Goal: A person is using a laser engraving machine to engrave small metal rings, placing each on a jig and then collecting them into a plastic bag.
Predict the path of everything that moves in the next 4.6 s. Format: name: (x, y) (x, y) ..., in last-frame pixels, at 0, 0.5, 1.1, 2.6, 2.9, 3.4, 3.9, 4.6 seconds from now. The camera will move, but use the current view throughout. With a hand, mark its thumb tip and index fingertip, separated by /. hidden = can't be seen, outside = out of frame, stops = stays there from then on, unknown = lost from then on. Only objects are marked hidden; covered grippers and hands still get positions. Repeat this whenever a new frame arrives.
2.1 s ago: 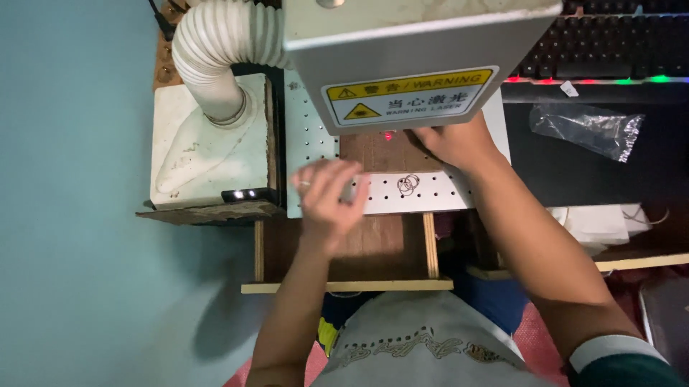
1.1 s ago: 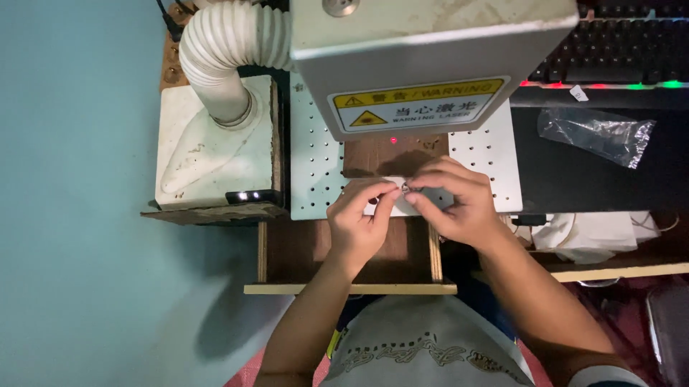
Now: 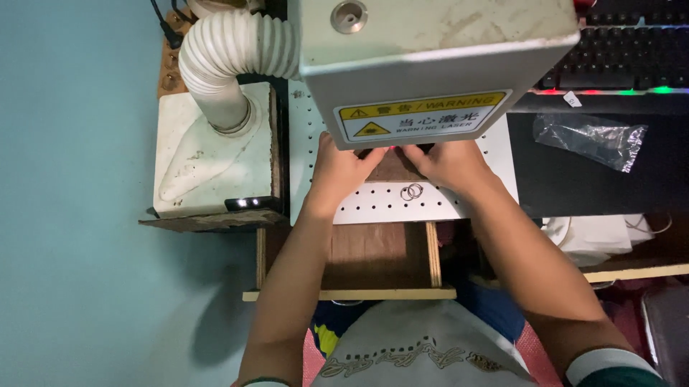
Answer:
left hand: (388, 137)/(385, 126) (387, 141)/(379, 122) (385, 141)/(387, 135) (380, 145)/(372, 139) (371, 192)/(330, 134) (374, 183)/(342, 135) (373, 186)/(342, 137) (372, 184)/(343, 140)
right hand: (400, 138)/(408, 131) (399, 137)/(407, 130) (402, 139)/(405, 135) (409, 138)/(425, 131) (436, 191)/(458, 142) (438, 186)/(451, 141) (436, 188)/(450, 139) (439, 190)/(452, 146)

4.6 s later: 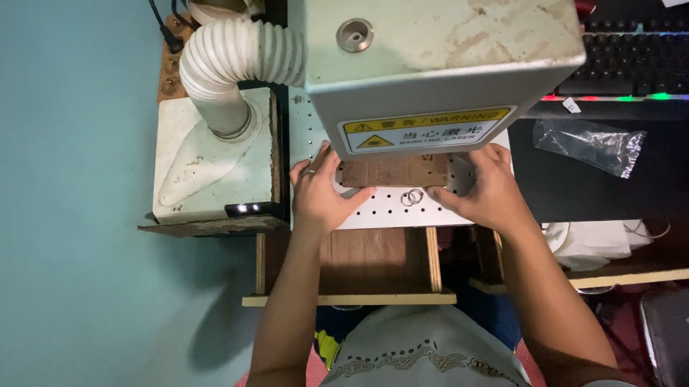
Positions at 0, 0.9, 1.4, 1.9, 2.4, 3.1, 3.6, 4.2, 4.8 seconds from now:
small metal ring: (407, 199) (407, 199) (407, 199) (407, 199) (407, 199) (407, 199) (405, 198) (389, 182) (396, 169)
left hand: (372, 191)/(343, 146) (373, 191)/(342, 144) (374, 191)/(337, 145) (374, 191)/(337, 144) (372, 192)/(338, 143) (353, 184)/(343, 182) (405, 209)/(397, 214) (387, 186)/(387, 181) (391, 175)/(389, 171)
right hand: (440, 196)/(452, 153) (438, 196)/(453, 151) (438, 198)/(449, 151) (439, 201)/(457, 148) (443, 187)/(472, 134) (405, 139)/(406, 128) (431, 126)/(428, 114) (395, 187)/(391, 185) (400, 170)/(405, 168)

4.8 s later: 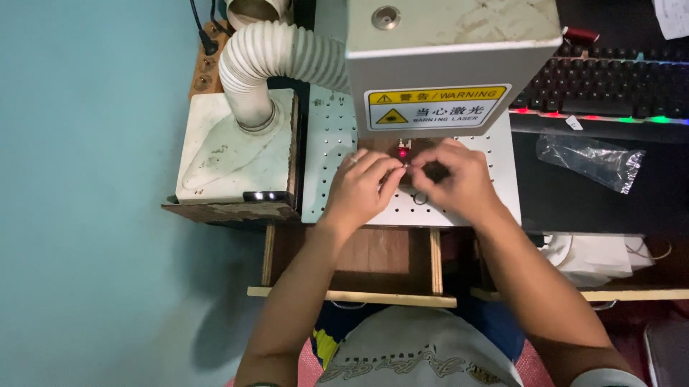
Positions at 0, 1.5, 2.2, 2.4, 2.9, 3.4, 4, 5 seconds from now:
small metal ring: (407, 167) (403, 149) stops
left hand: (402, 171)/(400, 168) (395, 151)/(397, 148) (397, 149)/(396, 147) (397, 150)/(397, 145) (388, 156)/(380, 140) (388, 190)/(356, 137) stops
right hand: (410, 166)/(415, 164) (415, 153)/(414, 152) (414, 151)/(414, 153) (413, 151)/(413, 151) (428, 151)/(433, 144) (430, 197)/(446, 150) stops

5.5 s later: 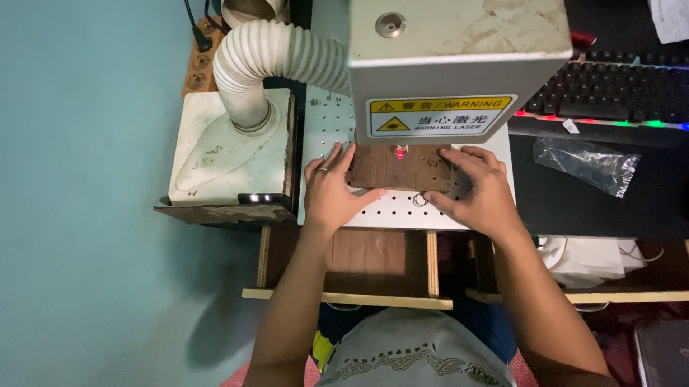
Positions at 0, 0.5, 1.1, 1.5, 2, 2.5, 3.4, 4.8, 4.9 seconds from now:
small metal ring: (401, 152) (401, 152) (401, 152) (401, 152) (401, 152) (400, 150) (415, 140) stops
small metal ring: (419, 200) (419, 200) (419, 200) (419, 200) (419, 200) (419, 200) (419, 199) (423, 178) (418, 170)
left hand: (386, 193)/(352, 141) (386, 193)/(351, 140) (385, 194)/(351, 140) (385, 195)/(351, 139) (385, 195)/(350, 139) (385, 198)/(349, 141) (420, 206)/(414, 212) (421, 182)/(421, 179) (415, 176)/(412, 163)
right hand: (430, 198)/(443, 154) (430, 198)/(444, 154) (430, 197)/(445, 155) (434, 195)/(446, 155) (444, 182)/(457, 152) (405, 151)/(409, 150) (449, 140)/(444, 137) (419, 179)/(425, 181) (422, 169)/(424, 169)

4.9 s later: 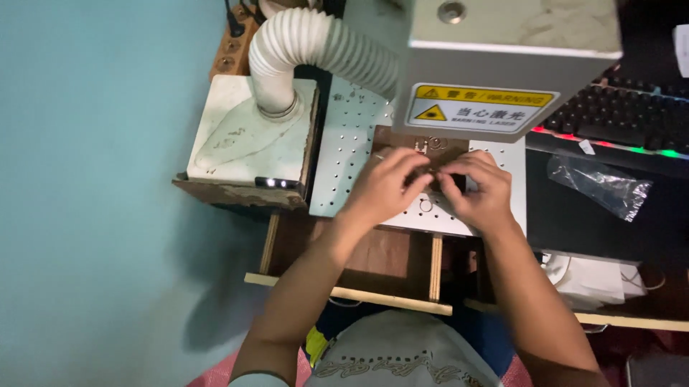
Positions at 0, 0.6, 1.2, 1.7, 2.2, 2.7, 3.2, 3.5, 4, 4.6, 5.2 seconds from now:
small metal ring: (434, 172) (419, 153) stops
left hand: (430, 177)/(429, 164) (410, 164)/(410, 150) (408, 157)/(410, 152) (413, 156)/(411, 153) (411, 157)/(411, 154) (413, 155)/(412, 153) (413, 155)/(412, 151) (409, 153)/(405, 145) (385, 191)/(369, 144) (383, 192)/(368, 150) (384, 193)/(368, 152)
right hand: (438, 170)/(441, 171) (429, 159)/(427, 154) (426, 158)/(425, 154) (428, 162)/(427, 158) (426, 160)/(426, 155) (427, 157)/(425, 150) (424, 157)/(424, 151) (439, 153)/(441, 151) (452, 201)/(467, 165) stops

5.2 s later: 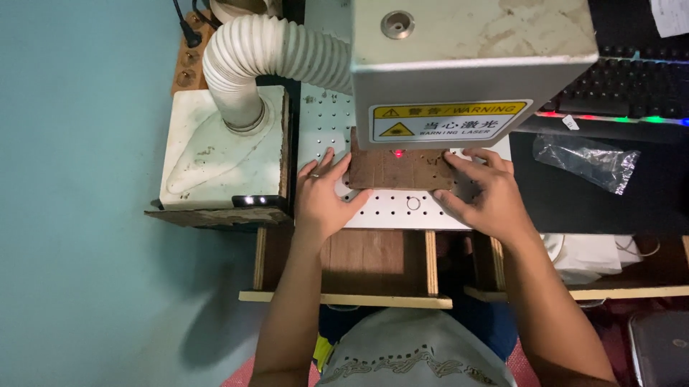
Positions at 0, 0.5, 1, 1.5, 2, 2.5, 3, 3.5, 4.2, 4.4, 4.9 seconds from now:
small metal ring: (413, 203) (413, 203) (413, 203) (413, 203) (413, 203) (413, 203) (413, 203) (413, 203) (411, 207) (397, 193) (404, 197)
left hand: (367, 197)/(347, 155) (368, 197)/(348, 155) (366, 194)/(347, 155) (369, 195)/(347, 155) (369, 195)/(345, 150) (368, 195)/(344, 149) (371, 194)/(335, 148) (418, 219)/(420, 213) (410, 211)/(411, 209) (381, 196)/(386, 196) (408, 209)/(396, 186)
right hand: (442, 196)/(449, 158) (443, 194)/(449, 158) (442, 194)/(448, 157) (443, 195)/(449, 157) (446, 196)/(454, 156) (455, 186)/(461, 153) (405, 153)/(409, 141) (415, 132)/(418, 130) (437, 136)/(442, 129) (407, 208)/(412, 194) (403, 198)/(403, 201)

